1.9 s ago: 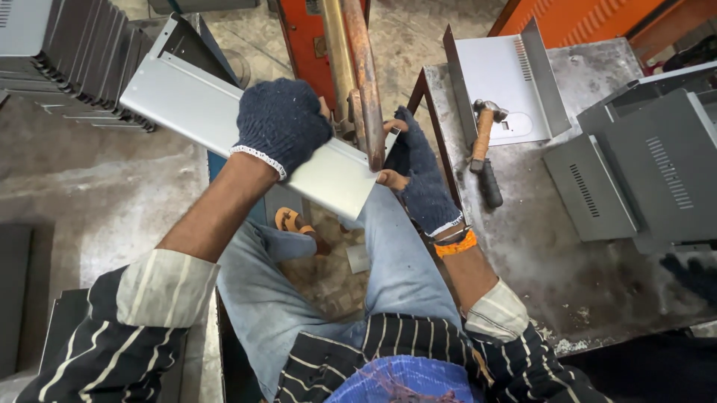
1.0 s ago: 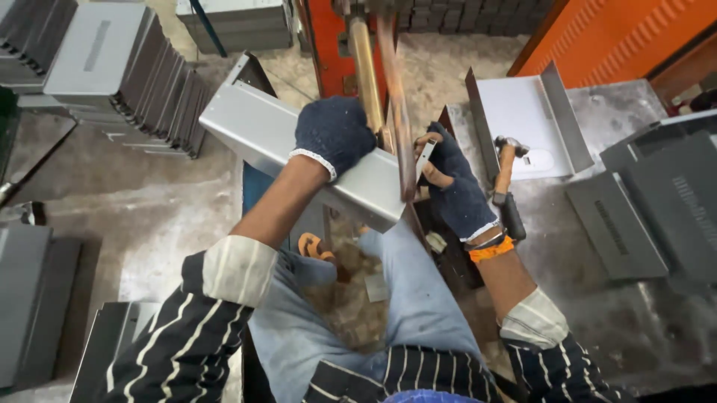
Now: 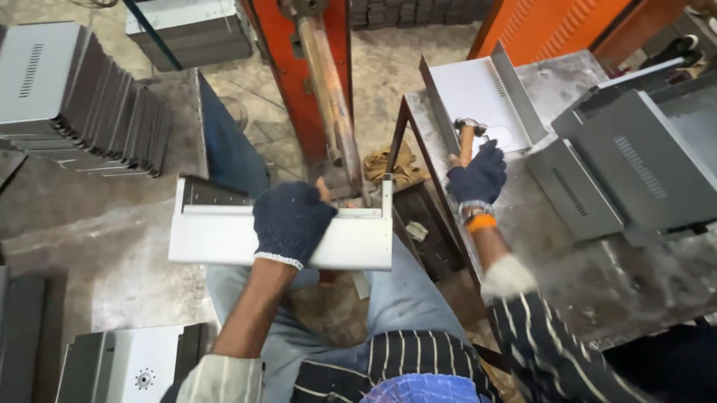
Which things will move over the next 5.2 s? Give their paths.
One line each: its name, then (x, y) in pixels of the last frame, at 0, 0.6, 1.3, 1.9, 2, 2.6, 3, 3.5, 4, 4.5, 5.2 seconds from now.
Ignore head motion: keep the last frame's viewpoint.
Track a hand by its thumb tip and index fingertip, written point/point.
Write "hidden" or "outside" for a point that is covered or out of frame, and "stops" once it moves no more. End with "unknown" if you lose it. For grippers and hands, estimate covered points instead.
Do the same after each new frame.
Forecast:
grey folded sheet-metal enclosure: (280, 227) (286, 246) (307, 251) (352, 261) (390, 261) outside outside hidden hidden hidden hidden
wooden-handled ball-peen hammer: (466, 146) (478, 207) (452, 266) (507, 149) (492, 175) stops
grey metal chassis with circular hole pattern: (132, 367) (132, 367) (132, 367) (132, 367) (132, 367) (132, 367) (132, 367) (132, 367) outside outside (487, 162)
left hand: (328, 187)/(315, 209) (313, 192)/(308, 216) (323, 203)/(318, 225) (369, 220)/(360, 242) (406, 218)/(396, 243) (561, 258)/(562, 234) (417, 232)/(423, 229) (228, 293)/(201, 286) (180, 320)/(163, 318) (145, 233)/(59, 186) (445, 230)/(441, 213)
right hand: (452, 155)/(490, 143) (474, 231)/(462, 230) (436, 244)/(429, 243) (453, 154)/(452, 138) (460, 165)/(444, 154) (537, 176)/(527, 171) (461, 213)/(454, 198) (278, 291)/(270, 275) (233, 331)/(186, 287) (196, 289)/(215, 183) (471, 211)/(453, 193)

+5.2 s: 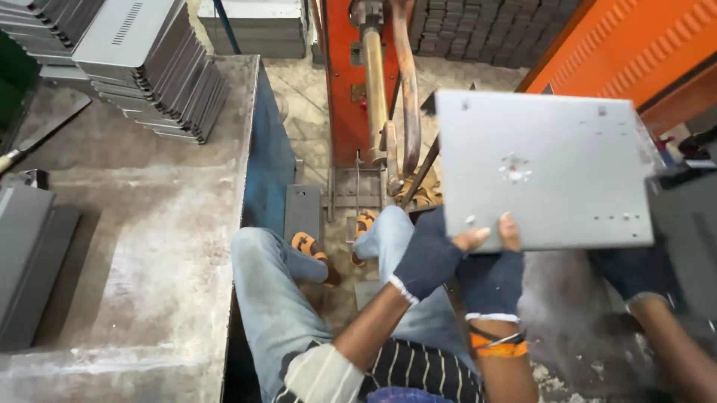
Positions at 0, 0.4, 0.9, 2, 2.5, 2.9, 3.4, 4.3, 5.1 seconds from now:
grey metal chassis with circular hole pattern: (541, 171) (455, 149) (456, 150) (448, 147) (443, 148) (445, 147) (440, 154) (461, 99) (471, 97)
grey vented side panel: (128, 25) (128, 25) (141, 19) (236, 131) (290, 228) (305, 209) (352, 214) (367, 146) (373, 146)
left hand: (482, 233)/(479, 218) (396, 218)/(398, 218) (173, 68)/(136, 25) (245, 167)/(236, 153) (297, 234)/(307, 220) (316, 228)/(338, 218) (336, 206)/(363, 216) (403, 208)/(364, 141) (404, 211)/(365, 147)
right hand: (509, 222)/(493, 204) (438, 213)/(438, 199) (441, 225)/(440, 214) (446, 216)/(443, 211) (441, 212)/(438, 201) (440, 215)/(437, 207) (443, 216)/(435, 210) (448, 160)/(441, 152) (451, 164)/(447, 158)

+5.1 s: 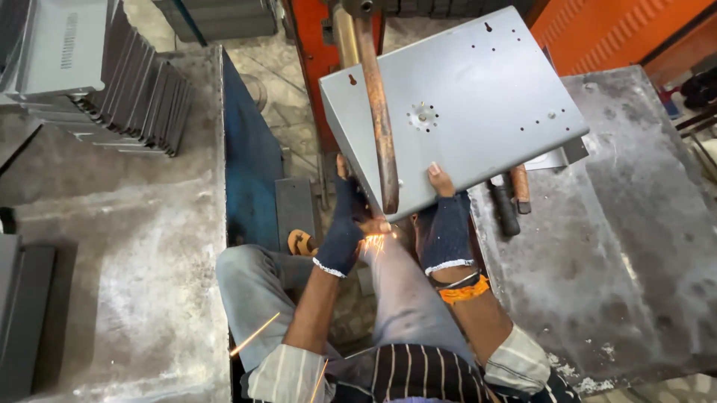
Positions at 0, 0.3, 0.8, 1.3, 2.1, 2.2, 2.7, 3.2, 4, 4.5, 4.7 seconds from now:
wooden-handled ball-peen hammer: (520, 184) (520, 184) (520, 184) (520, 184) hidden hidden hidden (513, 144) (480, 303) (444, 282) (447, 308)
grey metal chassis with circular hole pattern: (450, 112) (436, 127) (436, 137) (433, 120) (433, 115) (433, 116) (431, 114) (397, 136) (384, 135) (391, 133) (381, 135)
grey vented side panel: (347, 151) (356, 204) (425, 230) (425, 218) (431, 211) (433, 210) (444, 205) (430, 220) (429, 209) (443, 202) (433, 201)
left hand: (390, 229)/(338, 155) (341, 200)/(292, 161) (346, 208)/(358, 186) (347, 203)/(359, 185) (349, 198)/(356, 182) (354, 201)/(359, 183) (370, 212)/(360, 183) (354, 180)/(353, 175) (349, 178)/(354, 175) (352, 178)/(360, 180) (345, 180)/(347, 183)
right hand: (436, 171)/(431, 160) (456, 190)/(455, 178) (498, 155)/(482, 149) (499, 149)/(481, 145) (498, 135)/(470, 137) (497, 133)/(472, 131) (501, 119)/(475, 117) (483, 129)/(487, 128) (440, 268)/(445, 257) (402, 260)/(397, 232) (404, 280)/(418, 226)

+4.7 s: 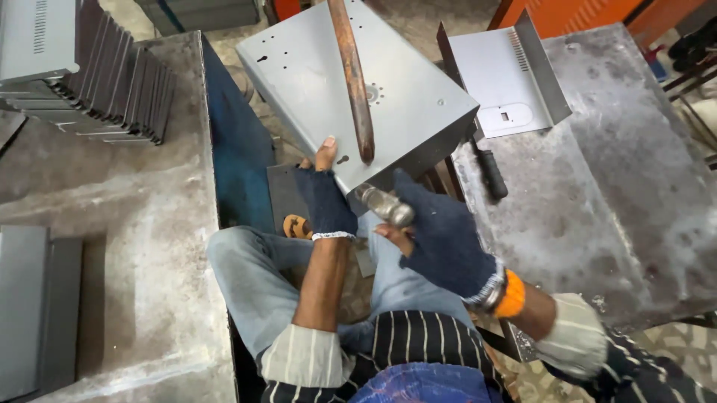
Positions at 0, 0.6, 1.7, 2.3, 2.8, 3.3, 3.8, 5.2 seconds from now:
wooden-handled ball-peen hammer: (409, 218) (485, 180) hidden (510, 110) stops
grey metal chassis with circular hole pattern: (361, 95) (356, 92) (405, 64) (384, 70) (356, 78) (330, 81) (405, 81) (460, 101)
grey vented side panel: (417, 159) (413, 162) (436, 149) (406, 166) (366, 186) (321, 186) (395, 180) (361, 168)
left hand: (328, 143)/(331, 147) (328, 137)/(326, 138) (383, 159)/(332, 114) (351, 177)/(312, 137) (305, 190)/(280, 156) (260, 182)/(245, 166) (336, 170)/(300, 156) (366, 169)/(343, 125)
right hand: (387, 230)/(398, 175) (456, 183)/(459, 170) (475, 53)/(456, 60) (457, 76)/(447, 81) (429, 91)/(404, 86) (387, 108)/(376, 99) (466, 113)/(438, 111) (386, 107)/(413, 116)

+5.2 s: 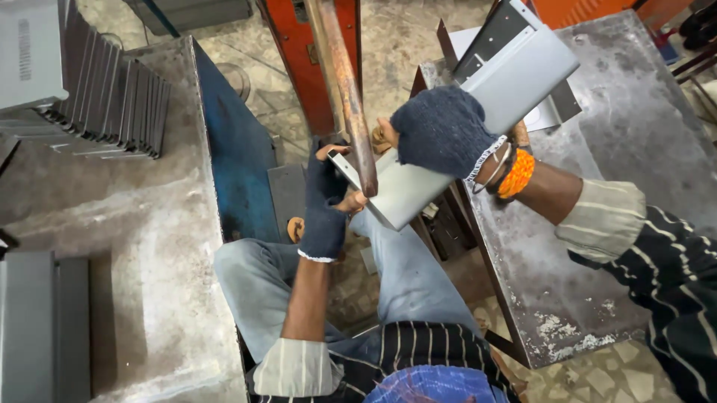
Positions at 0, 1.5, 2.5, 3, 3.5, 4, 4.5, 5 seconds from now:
grey metal chassis with circular hole pattern: (465, 123) (374, 254) (255, 159) (256, 157) (257, 158) (267, 143) (274, 159) (277, 241)
grey vented side panel: (364, 193) (347, 260) hidden hidden hidden hidden hidden hidden
left hand: (370, 195)/(345, 149) (272, 238)/(295, 223) (342, 154)/(330, 154) (340, 151)/(327, 153) (342, 162)/(330, 156) (351, 129)/(331, 126) (354, 144)/(339, 147) (362, 226)/(347, 224)
right hand: (388, 130)/(416, 138) (423, 191)/(427, 209) (379, 203)/(392, 147) (379, 204)/(394, 149) (384, 195)/(389, 150) (394, 154)/(399, 117) (395, 176)/(394, 146) (411, 262)/(424, 185)

